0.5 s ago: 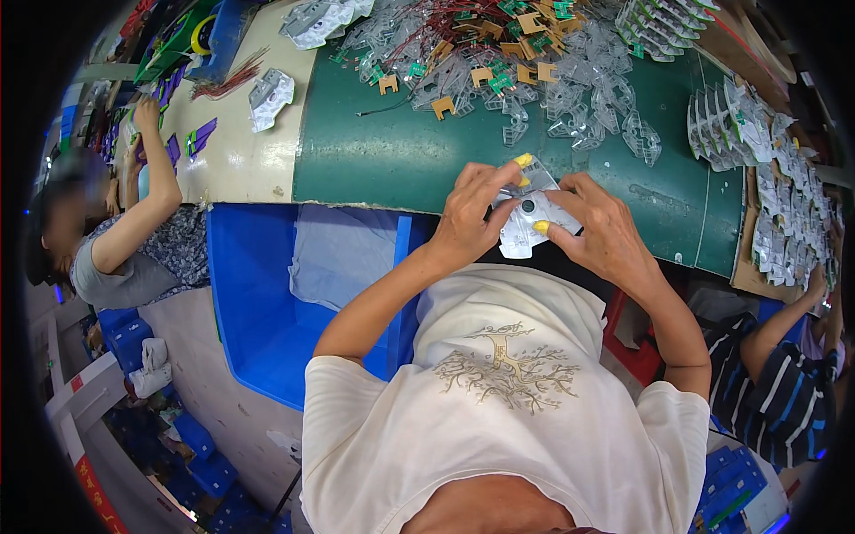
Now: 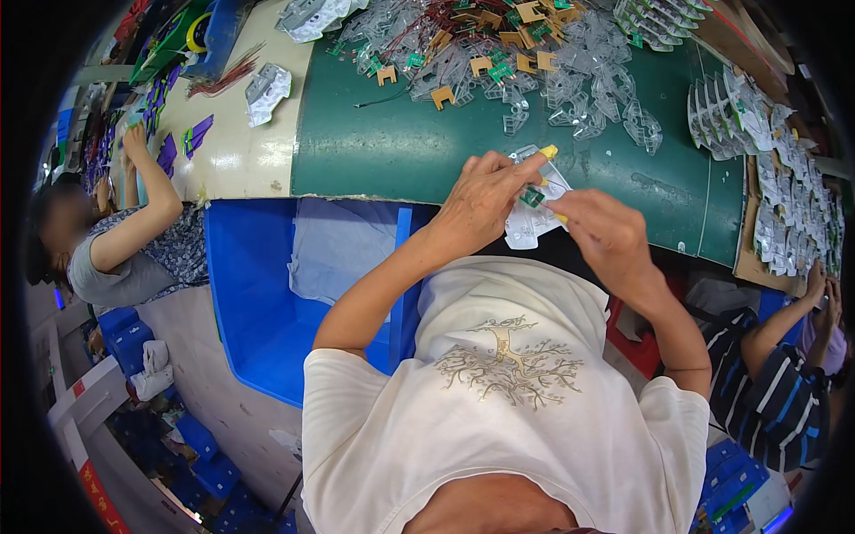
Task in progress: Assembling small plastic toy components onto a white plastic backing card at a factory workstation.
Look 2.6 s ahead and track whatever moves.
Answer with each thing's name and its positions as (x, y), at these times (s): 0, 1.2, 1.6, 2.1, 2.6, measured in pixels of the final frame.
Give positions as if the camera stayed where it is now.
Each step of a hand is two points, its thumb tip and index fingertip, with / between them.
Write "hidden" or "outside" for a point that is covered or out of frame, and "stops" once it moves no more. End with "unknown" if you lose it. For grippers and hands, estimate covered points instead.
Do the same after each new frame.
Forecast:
white plastic backing card with toy components: (534, 202) (750, 105) stops
small green circuit board with wires: (500, 71) (500, 71) (500, 71) (491, 70) (480, 68)
left hand: (516, 196)/(546, 154) (488, 173)/(494, 161) (502, 177)/(507, 166) stops
right hand: (572, 223)/(558, 208) (773, 135)/(774, 126) (665, 93)/(662, 76) (471, 70)/(458, 66) (516, 43)/(508, 50)

